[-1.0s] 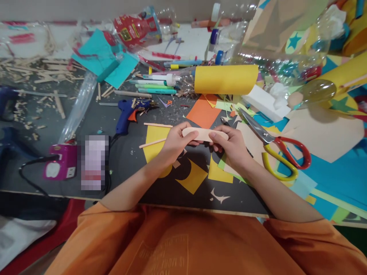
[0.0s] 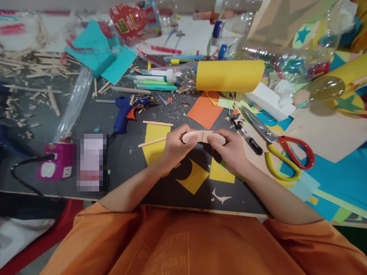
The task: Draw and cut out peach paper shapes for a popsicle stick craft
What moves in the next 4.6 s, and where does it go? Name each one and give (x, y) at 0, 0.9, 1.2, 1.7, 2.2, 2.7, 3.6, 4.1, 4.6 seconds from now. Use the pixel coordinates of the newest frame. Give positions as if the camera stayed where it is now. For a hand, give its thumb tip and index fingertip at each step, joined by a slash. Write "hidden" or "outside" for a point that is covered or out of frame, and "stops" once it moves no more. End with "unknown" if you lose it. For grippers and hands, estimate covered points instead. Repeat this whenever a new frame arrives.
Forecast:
rounded peach paper strip: (204, 137) (204, 137) (204, 137) (204, 137) (206, 136) (206, 137) (205, 146) (209, 146) (209, 147)
left hand: (195, 136)/(187, 141) (196, 138)/(189, 143) (197, 138)/(192, 144) (195, 135)/(197, 142) (202, 134)/(202, 135) (201, 134)/(205, 136) (205, 137)/(205, 138) (206, 137)/(205, 139) (207, 138)/(205, 143)
right hand: (209, 137)/(213, 144) (208, 138)/(212, 146) (208, 138)/(211, 145) (209, 137)/(212, 144) (209, 136)/(211, 144) (208, 137)/(208, 144) (209, 140)/(204, 143) (206, 142)/(201, 145) (207, 141)/(203, 148)

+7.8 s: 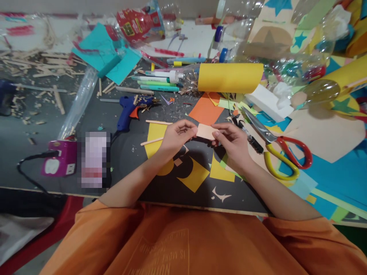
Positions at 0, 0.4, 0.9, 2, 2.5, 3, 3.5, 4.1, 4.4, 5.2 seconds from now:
rounded peach paper strip: (206, 132) (206, 133) (203, 137) (205, 142) (206, 151) (202, 148) (204, 145) (203, 147) (201, 135) (196, 135)
peach paper sheet: (255, 155) (255, 155) (255, 155) (255, 155) (255, 155) (255, 155) (255, 155) (255, 155) (255, 155) (237, 146)
left hand: (201, 130)/(195, 132) (201, 132)/(193, 137) (200, 133)/(192, 137) (201, 138)/(195, 144) (206, 143)/(200, 148) (203, 139)/(199, 144) (203, 137)/(197, 143) (205, 139)/(199, 144) (198, 128)/(194, 136) (194, 129)/(195, 120)
right hand: (212, 132)/(211, 129) (211, 132)/(210, 130) (208, 135)/(207, 133) (206, 138)/(209, 142) (205, 143)/(206, 147) (205, 140)/(209, 145) (207, 138)/(211, 143) (207, 140)/(210, 145) (221, 129)/(218, 142) (230, 166)/(233, 145)

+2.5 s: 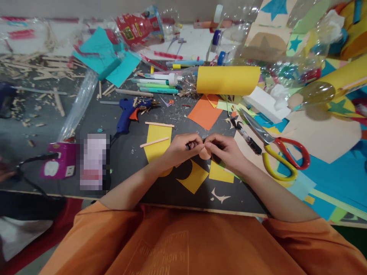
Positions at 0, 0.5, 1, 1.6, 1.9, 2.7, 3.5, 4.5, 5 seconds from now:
rounded peach paper strip: (205, 152) (201, 149) (203, 146) (202, 149) (200, 137) (195, 137) (196, 141) hidden hidden
peach paper sheet: (249, 151) (249, 151) (249, 151) (249, 151) (249, 151) (236, 148) (241, 145) (207, 141) (211, 138)
left hand: (204, 144)/(199, 150) (202, 140)/(198, 146) (202, 138)/(196, 144) (204, 141)/(198, 145) (197, 130)/(193, 137) (193, 131)/(194, 122) (198, 139)/(205, 137) (192, 134)/(196, 117) (192, 126)/(189, 112)
right hand: (204, 144)/(205, 149) (204, 142)/(207, 147) (206, 140)/(210, 144) (206, 141)/(209, 147) (219, 131)/(217, 144) (229, 167)/(231, 146) (240, 163)/(238, 145) (240, 146)/(242, 127) (218, 130)/(219, 130)

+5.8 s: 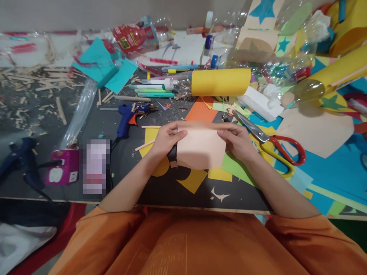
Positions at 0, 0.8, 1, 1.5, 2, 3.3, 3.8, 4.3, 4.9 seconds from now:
peach paper sheet: (201, 145) (199, 152) (203, 150) (199, 167) (200, 164) (201, 167) (200, 170) (200, 173) (197, 158)
left hand: (190, 132)/(190, 127) (185, 131)/(185, 138) (194, 135)/(191, 124) (198, 145)/(198, 125) (197, 139)/(188, 150) (198, 145)/(193, 150) (200, 145)/(195, 152) (200, 148)/(198, 154) (189, 133)/(188, 139)
right hand: (215, 132)/(212, 129) (219, 138)/(213, 137) (221, 128)/(217, 128) (209, 151)/(205, 151) (203, 147)/(209, 151) (200, 151)/(209, 154) (200, 153)/(207, 156) (199, 152)/(205, 158) (207, 144)/(212, 149)

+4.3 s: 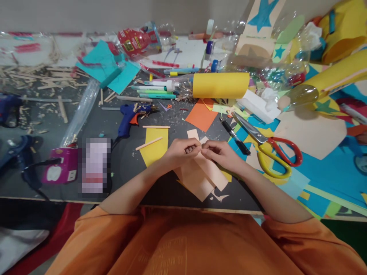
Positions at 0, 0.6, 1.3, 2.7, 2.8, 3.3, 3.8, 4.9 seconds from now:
peach paper sheet: (201, 172) (198, 157) (199, 149) (201, 175) (201, 174) (198, 158) (201, 163) (200, 162)
folded white paper: (257, 107) (257, 107) (257, 107) (257, 107) (257, 107) (257, 107) (257, 107) (250, 100)
left hand: (200, 147)/(198, 154) (190, 133)/(188, 139) (190, 133)/(189, 136) (200, 156)/(197, 161) (202, 157)/(197, 161) (191, 139)/(188, 145) (195, 151)/(190, 155) (196, 146)/(199, 143)
right hand: (199, 151)/(205, 158) (208, 144)/(212, 149) (215, 131)/(217, 137) (205, 157)/(207, 161) (206, 157)/(207, 161) (216, 141)/(218, 144) (214, 142)/(222, 148) (246, 108)/(251, 104)

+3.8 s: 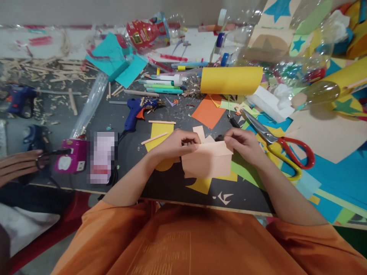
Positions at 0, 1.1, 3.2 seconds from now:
peach paper sheet: (206, 160) (204, 159) (228, 176)
folded white paper: (271, 104) (260, 96) (218, 140)
left hand: (201, 147)/(195, 151) (202, 143)/(205, 139) (190, 116)/(192, 123)
right hand: (221, 139)/(228, 145) (256, 105)/(262, 101) (251, 134)/(239, 136)

